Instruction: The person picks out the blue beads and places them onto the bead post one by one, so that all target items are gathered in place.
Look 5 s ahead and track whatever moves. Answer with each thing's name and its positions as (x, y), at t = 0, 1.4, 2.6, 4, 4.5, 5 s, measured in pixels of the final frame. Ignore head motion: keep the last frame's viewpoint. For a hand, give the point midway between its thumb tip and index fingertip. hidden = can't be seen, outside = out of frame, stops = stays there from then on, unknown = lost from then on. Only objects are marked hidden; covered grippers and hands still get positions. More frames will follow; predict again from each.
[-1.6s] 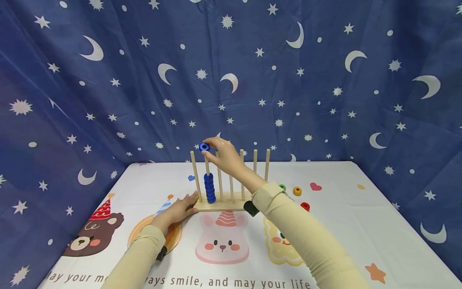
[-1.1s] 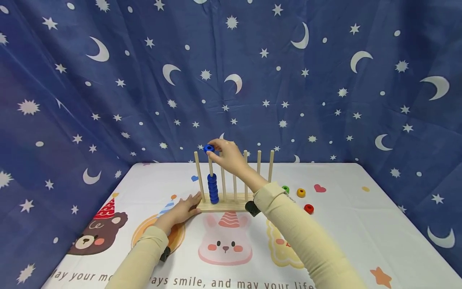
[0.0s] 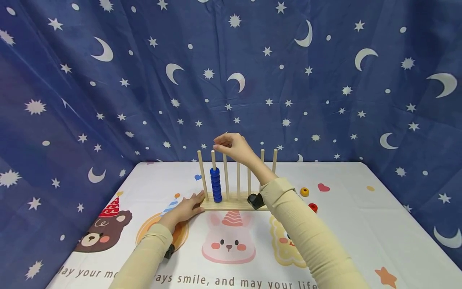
right hand: (214, 145) (226, 146) (259, 171) (283, 189) stops

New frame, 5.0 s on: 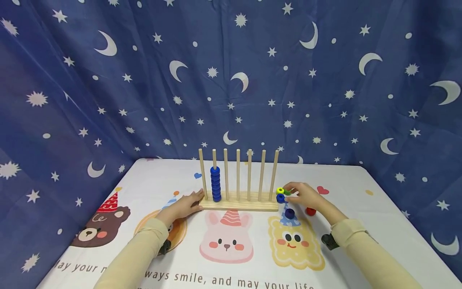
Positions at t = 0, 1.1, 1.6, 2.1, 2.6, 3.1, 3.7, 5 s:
blue wooden bead: (280, 198) (281, 201) (281, 201) (283, 200) (283, 199) (282, 198) (269, 203) (259, 203)
right hand: (283, 194) (278, 201) (277, 201) (280, 200) (280, 198) (280, 198) (266, 203) (254, 204)

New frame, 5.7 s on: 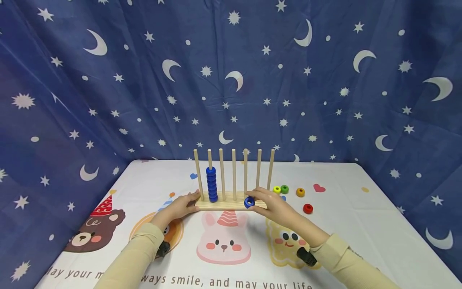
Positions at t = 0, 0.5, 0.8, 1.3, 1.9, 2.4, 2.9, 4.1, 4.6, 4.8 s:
blue wooden bead: (249, 201) (240, 196) (236, 192) (230, 181) (226, 172) (219, 161) (213, 149) (209, 149) (210, 165) (210, 165)
right hand: (246, 201) (238, 197) (233, 193) (229, 182) (224, 172) (217, 161) (209, 149) stops

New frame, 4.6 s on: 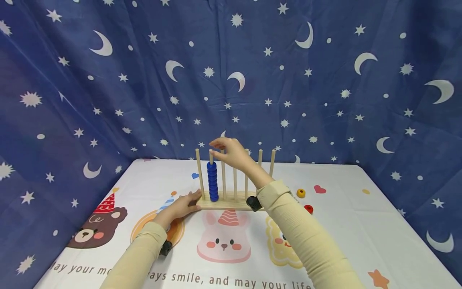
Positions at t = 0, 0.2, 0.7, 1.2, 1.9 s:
left hand: (201, 200) (201, 200) (202, 200) (200, 199) (194, 183)
right hand: (209, 149) (209, 149) (210, 149) (218, 147) (244, 157)

